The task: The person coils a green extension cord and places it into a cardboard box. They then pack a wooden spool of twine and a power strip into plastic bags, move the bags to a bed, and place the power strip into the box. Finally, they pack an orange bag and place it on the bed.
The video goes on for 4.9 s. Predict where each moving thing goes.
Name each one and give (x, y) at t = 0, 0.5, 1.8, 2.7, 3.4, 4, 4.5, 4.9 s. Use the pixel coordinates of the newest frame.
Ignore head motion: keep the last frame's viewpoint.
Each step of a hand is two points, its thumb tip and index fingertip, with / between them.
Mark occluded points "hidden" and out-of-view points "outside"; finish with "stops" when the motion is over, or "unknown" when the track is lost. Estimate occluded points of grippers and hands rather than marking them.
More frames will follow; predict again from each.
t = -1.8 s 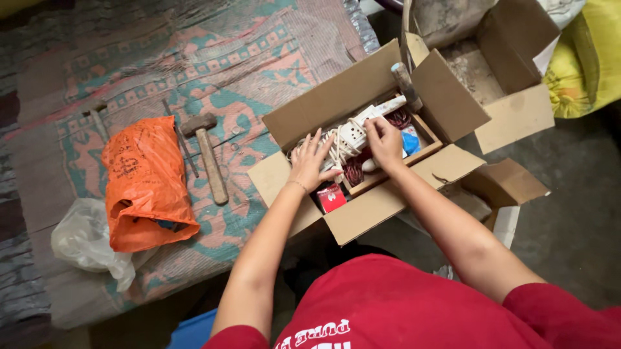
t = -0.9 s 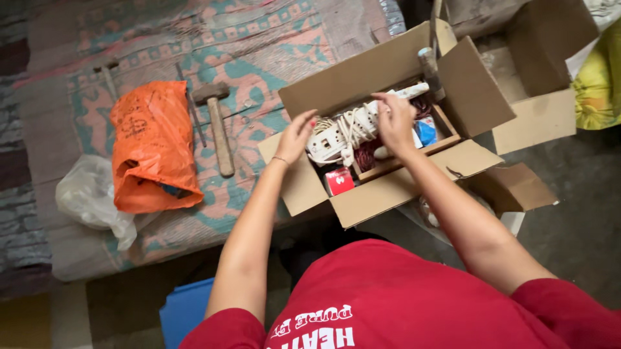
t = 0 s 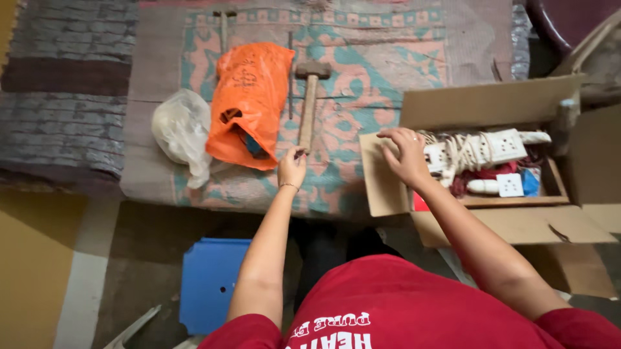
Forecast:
orange plastic bag: (249, 103) (249, 103) (273, 92) (264, 72) (268, 78) (268, 70) (270, 70) (260, 76)
left hand: (303, 155)/(303, 148) (249, 138)/(254, 110) (261, 81)/(254, 73) (221, 46)/(217, 36) (262, 89)/(251, 64) (226, 67)/(190, 43) (217, 61)/(208, 50) (203, 55)/(203, 44)
right hand: (384, 147)/(381, 136) (329, 138)/(327, 126) (310, 117)/(308, 121) (285, 72)/(276, 74) (286, 71)/(278, 76) (284, 46)/(286, 57) (277, 48)/(281, 62) (226, 54)/(237, 45)

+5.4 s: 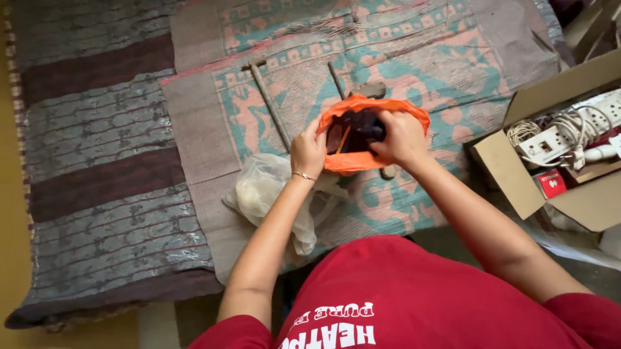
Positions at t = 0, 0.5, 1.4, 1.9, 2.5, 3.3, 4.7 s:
orange plastic bag: (367, 134) (369, 141) (362, 149) (366, 149) (352, 142) (355, 126) outside
left hand: (324, 131)/(324, 113) (332, 132)/(332, 123) (312, 121)/(313, 118) (318, 124)/(321, 119) (325, 99)/(324, 92) (318, 78)/(320, 76) outside
right hand: (373, 141)/(377, 118) (345, 131)/(342, 124) (367, 143)/(354, 135) (337, 157)/(324, 126) (351, 159)/(344, 120) (395, 116)/(400, 112) outside

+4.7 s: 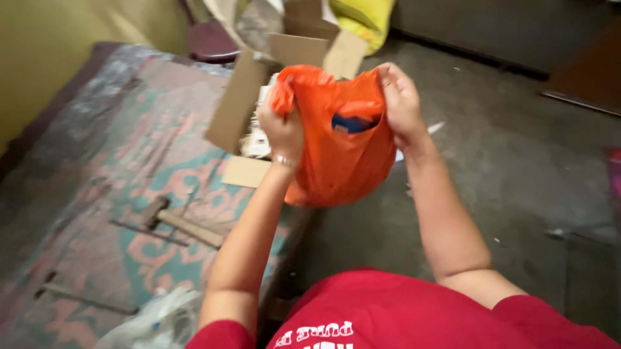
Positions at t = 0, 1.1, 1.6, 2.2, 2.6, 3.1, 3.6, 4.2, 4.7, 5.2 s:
orange plastic bag: (338, 136) outside outside outside outside outside outside outside outside outside
left hand: (289, 90)/(288, 79) outside outside outside outside outside outside outside outside outside
right hand: (383, 68)/(368, 77) outside outside outside outside outside outside outside outside outside

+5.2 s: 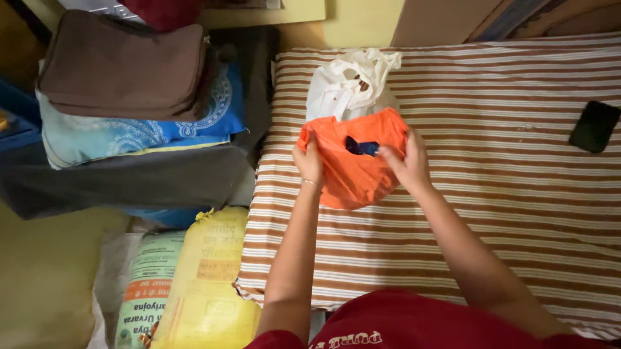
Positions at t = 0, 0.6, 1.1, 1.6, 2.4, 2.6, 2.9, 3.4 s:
orange plastic bag: (354, 158) (306, 109) (245, 113) (242, 90) (244, 114) (245, 122) (246, 116) (277, 112)
filled white plastic bag: (349, 87) (349, 87) (349, 87) (349, 87) (332, 100) (325, 89) (322, 72) (341, 65)
left hand: (311, 129)/(317, 127) (288, 127)/(284, 121) (215, 129)/(220, 128) (215, 93)/(180, 97) (302, 138)/(304, 116) (300, 138)/(301, 118) (304, 133)/(301, 114) (315, 148)/(310, 130)
right hand: (384, 146)/(398, 129) (323, 65)/(327, 72) (234, 63)/(245, 70) (334, 104)/(350, 81) (331, 108)/(352, 95) (321, 125)/(343, 93) (335, 121)/(347, 91) (347, 128)/(353, 111)

